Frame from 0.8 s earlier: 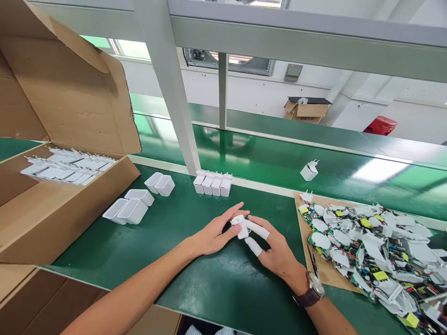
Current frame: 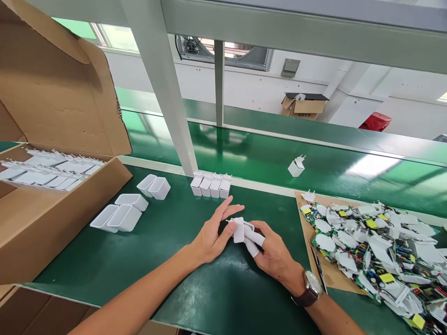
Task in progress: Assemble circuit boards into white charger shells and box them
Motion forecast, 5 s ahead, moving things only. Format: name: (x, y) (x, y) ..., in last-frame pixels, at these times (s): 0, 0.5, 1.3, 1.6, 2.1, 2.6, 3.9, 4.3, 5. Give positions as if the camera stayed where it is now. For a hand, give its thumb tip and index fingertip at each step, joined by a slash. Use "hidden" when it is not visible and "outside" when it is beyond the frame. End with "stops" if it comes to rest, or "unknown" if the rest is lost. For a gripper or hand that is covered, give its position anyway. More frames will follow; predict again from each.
white charger shell: (242, 231) (241, 235) (248, 230) (249, 223) (242, 224) (235, 191) (228, 188) stops
white charger with prongs: (296, 167) (296, 167) (296, 167) (296, 167) (296, 167) (296, 167) (248, 185) (241, 188) (238, 189)
left hand: (234, 224)/(232, 196) (234, 222)/(239, 206) (252, 253)/(249, 216) (243, 234)/(250, 226) (252, 237)/(251, 232) (240, 198)/(239, 195) (239, 193)/(250, 167) (196, 187)/(192, 152) (197, 196)/(188, 165)
right hand: (250, 239)/(238, 228) (249, 242)/(241, 228) (257, 226)/(244, 230) (246, 236)/(256, 213) (240, 240)/(250, 206) (249, 237)/(256, 208) (251, 238)/(247, 219) (245, 225)/(253, 200) (225, 200)/(235, 167)

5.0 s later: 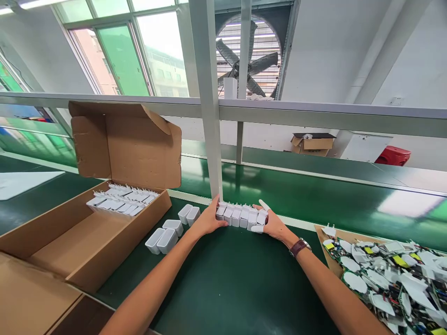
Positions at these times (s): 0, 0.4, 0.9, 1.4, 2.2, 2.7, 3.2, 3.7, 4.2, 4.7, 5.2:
white charger shell: (193, 216) (193, 216) (193, 216) (244, 216) (265, 259) (266, 260) (266, 260) (266, 260) (261, 252) stops
circuit board with plug cap: hidden hidden hidden (334, 242) (288, 268) (291, 266) (292, 270) (292, 270) (278, 254) stops
left hand: (227, 224)/(220, 196) (225, 221)/(219, 199) (205, 211)/(203, 202) (245, 228)/(234, 229) (270, 281)/(271, 247) (250, 258)/(252, 232) (201, 310)/(223, 298) (257, 296)/(253, 242) (268, 265)/(264, 232) (267, 261)/(264, 231) (269, 262)/(268, 233)
right hand: (251, 228)/(258, 199) (250, 226)/(251, 204) (262, 234)/(263, 204) (330, 244)/(332, 237) (299, 278)/(290, 256) (302, 276)/(294, 252) (304, 280)/(293, 255) (302, 278)/(293, 253) (292, 267)/(282, 243) (288, 263)/(280, 237) (292, 268)/(281, 239)

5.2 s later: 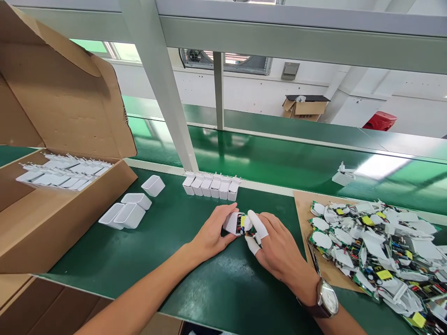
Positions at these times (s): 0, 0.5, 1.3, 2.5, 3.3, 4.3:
white charger shell: (231, 222) (236, 227) (242, 225) (245, 231) (245, 226) (248, 209)
left hand: (238, 232)/(237, 205) (240, 235)/(242, 209) (238, 234)/(232, 198) (249, 247)/(241, 211) (241, 233)/(245, 230) (247, 218)/(245, 214)
right hand: (259, 237)/(248, 212) (253, 239)/(247, 214) (252, 235)/(241, 227) (253, 222)/(243, 223) (244, 237)/(252, 211) (244, 237)/(256, 206)

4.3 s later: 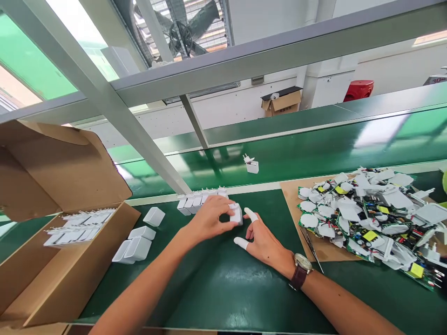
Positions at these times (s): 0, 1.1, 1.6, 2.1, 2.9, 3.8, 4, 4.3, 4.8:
white charger shell: (235, 214) hidden (229, 198) stops
white charger shell: (154, 217) (154, 217) (154, 217) (154, 217) (155, 210) (225, 229) (224, 229) (221, 230) (223, 233)
circuit board with plug cap: hidden hidden hidden hidden hidden (344, 199) (330, 186) (253, 226) (246, 231)
white charger with prongs: (251, 166) (255, 171) (254, 200) (247, 198) (237, 197) stops
left hand: (234, 222)/(231, 219) (252, 177)/(258, 177) (233, 222)/(242, 221) (188, 205)/(172, 196) (160, 211)/(152, 219) (227, 233)/(227, 236) (228, 234)/(226, 236) (228, 235)/(224, 228) (232, 241)/(228, 222)
right hand: (239, 240)/(243, 209) (260, 213)/(258, 196) (257, 214)/(251, 203) unknown

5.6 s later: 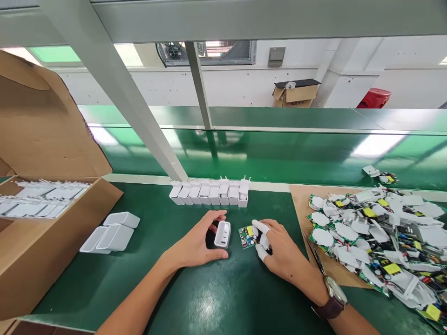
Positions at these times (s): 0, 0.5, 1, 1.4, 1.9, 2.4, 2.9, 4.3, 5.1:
white charger shell: (223, 234) (228, 233) (229, 234) (231, 234) (230, 234) (232, 235) (238, 243) (236, 237) (241, 235)
circuit board with plug cap: (249, 236) (241, 235) (241, 235) (243, 234) (242, 232) (242, 233) (232, 246) (228, 235) (239, 230)
left hand: (226, 254)/(226, 216) (228, 239)/(235, 217) (229, 239)/(236, 218) (229, 239)/(237, 219) (231, 240)/(237, 218) (234, 241)/(239, 220) (234, 250)/(239, 217) (234, 243)/(231, 228) (236, 250)/(245, 240)
right hand: (264, 243)/(252, 223) (257, 246)/(249, 226) (259, 247)/(246, 225) (260, 248)/(246, 230) (263, 249)/(246, 236) (259, 249)/(246, 240) (246, 254)/(236, 239) (244, 254)/(234, 236) (237, 253)/(242, 215)

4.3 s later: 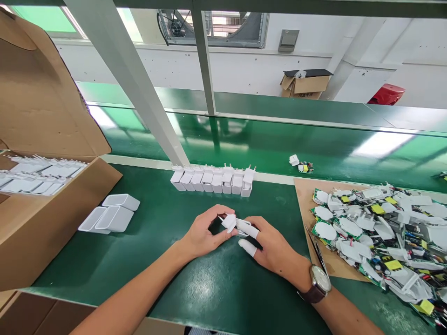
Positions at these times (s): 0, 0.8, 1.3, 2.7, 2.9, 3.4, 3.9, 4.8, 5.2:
white charger shell: (237, 225) (242, 224) (244, 226) (256, 189) stops
circuit board with plug cap: (230, 223) (240, 219) (250, 215) hidden hidden hidden hidden hidden hidden
circuit board with plug cap: (305, 167) (305, 167) (305, 167) (305, 167) (284, 160) (284, 138) (264, 272) (238, 262) (258, 240)
white charger shell: (122, 201) (122, 201) (122, 201) (122, 201) (122, 201) (122, 201) (122, 201) (137, 203) (214, 221)
left hand: (235, 231)/(233, 216) (238, 238)/(247, 229) (246, 238)/(251, 228) (265, 182)/(254, 178) (268, 156)/(260, 151) (269, 148)/(261, 139) (254, 232)/(240, 237) (150, 201)/(140, 188) (212, 223)/(212, 205)
right hand: (245, 242)/(236, 224) (237, 240)/(244, 204) (244, 238)/(240, 221) (239, 254)/(241, 249) (238, 254)/(241, 248) (242, 248)/(242, 241) (273, 214)/(260, 209) (246, 258)/(238, 230) (258, 241)/(249, 213)

